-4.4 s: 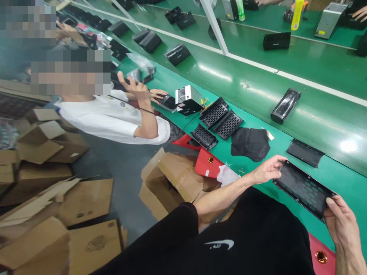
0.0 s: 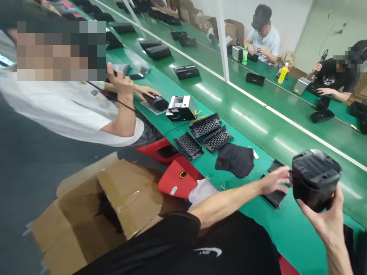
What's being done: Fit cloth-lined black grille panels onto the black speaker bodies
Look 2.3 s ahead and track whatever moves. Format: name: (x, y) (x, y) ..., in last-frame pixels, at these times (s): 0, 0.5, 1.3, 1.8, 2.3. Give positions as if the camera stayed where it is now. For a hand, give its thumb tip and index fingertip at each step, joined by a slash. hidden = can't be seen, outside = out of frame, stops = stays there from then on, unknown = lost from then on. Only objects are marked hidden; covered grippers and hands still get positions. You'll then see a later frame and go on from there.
black speaker body: (315, 180) (307, 195) (306, 200) (300, 203) (295, 210)
left hand: (288, 172)/(295, 171) (287, 189)/(290, 160) (285, 188)/(289, 162) (286, 190)/(285, 171) (285, 185)/(282, 181)
right hand: (299, 200)/(330, 177) (310, 216)/(336, 193) (313, 225)/(330, 207) unknown

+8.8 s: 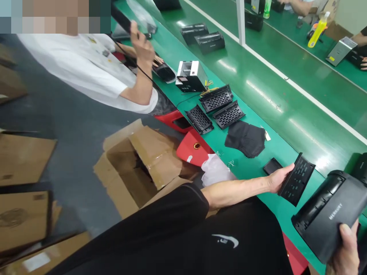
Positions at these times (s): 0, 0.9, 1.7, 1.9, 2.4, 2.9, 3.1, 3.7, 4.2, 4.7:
black cloth-lined grille panel: (297, 180) (296, 194) (307, 189) (308, 190) (312, 196) (316, 201) (312, 205) (304, 213) (295, 206) (303, 202)
black speaker body: (331, 215) (319, 197) (327, 188) (328, 197) (325, 199) (333, 207) (321, 197) (315, 205) (300, 202) (305, 200)
left hand: (291, 164)/(303, 181) (311, 178)/(315, 184) (315, 166)/(312, 153) (313, 171)/(323, 145) (314, 177)/(322, 158) (303, 174)/(310, 185) (309, 188)/(316, 166) (301, 191)/(307, 167) (299, 183)/(292, 168) (302, 181)/(295, 167)
right hand: (341, 224)/(349, 208) (316, 196)/(349, 191) (315, 207)/(350, 211) (320, 222)/(352, 218) (332, 226)/(345, 211) unknown

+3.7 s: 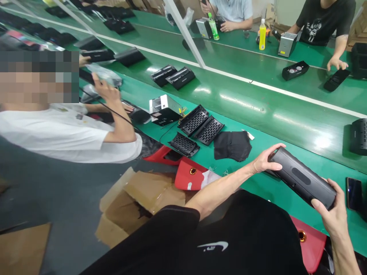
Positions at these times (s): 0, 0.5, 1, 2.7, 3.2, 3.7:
black cloth-lined grille panel: (295, 189) (293, 186) (299, 180) hidden hidden hidden
black speaker body: (303, 177) (296, 182) (301, 178) hidden hidden hidden
left hand: (282, 170)/(286, 148) (287, 165)/(281, 155) (289, 162)/(283, 153) unknown
right hand: (311, 199)/(327, 181) (313, 191)/(314, 183) (314, 189)/(312, 183) unknown

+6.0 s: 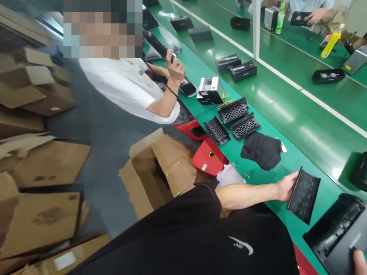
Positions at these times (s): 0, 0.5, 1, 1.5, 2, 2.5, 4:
black cloth-lined grille panel: (303, 196) (309, 193) (309, 202) (311, 208) (313, 208) (317, 193) (323, 202)
black speaker body: hidden (333, 209) (330, 202) (331, 205) (336, 205) (335, 193) (323, 203)
left hand: (297, 171)/(308, 186) (311, 176)/(324, 195) (317, 177)/(329, 189) (325, 180)/(332, 195) (330, 181)/(334, 191) (329, 173)/(323, 170) (301, 186)/(301, 198)

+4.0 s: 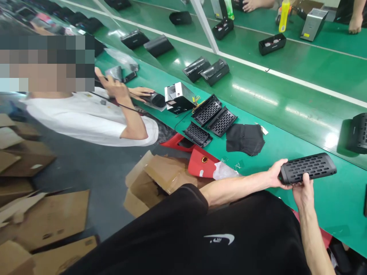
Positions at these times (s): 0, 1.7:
black cloth-lined grille panel: (308, 168) (291, 184)
black speaker body: (308, 169) (294, 178)
left hand: (287, 160)/(290, 171) (284, 165)/(282, 154)
right hand: (305, 175)/(305, 170) (308, 187)/(314, 179)

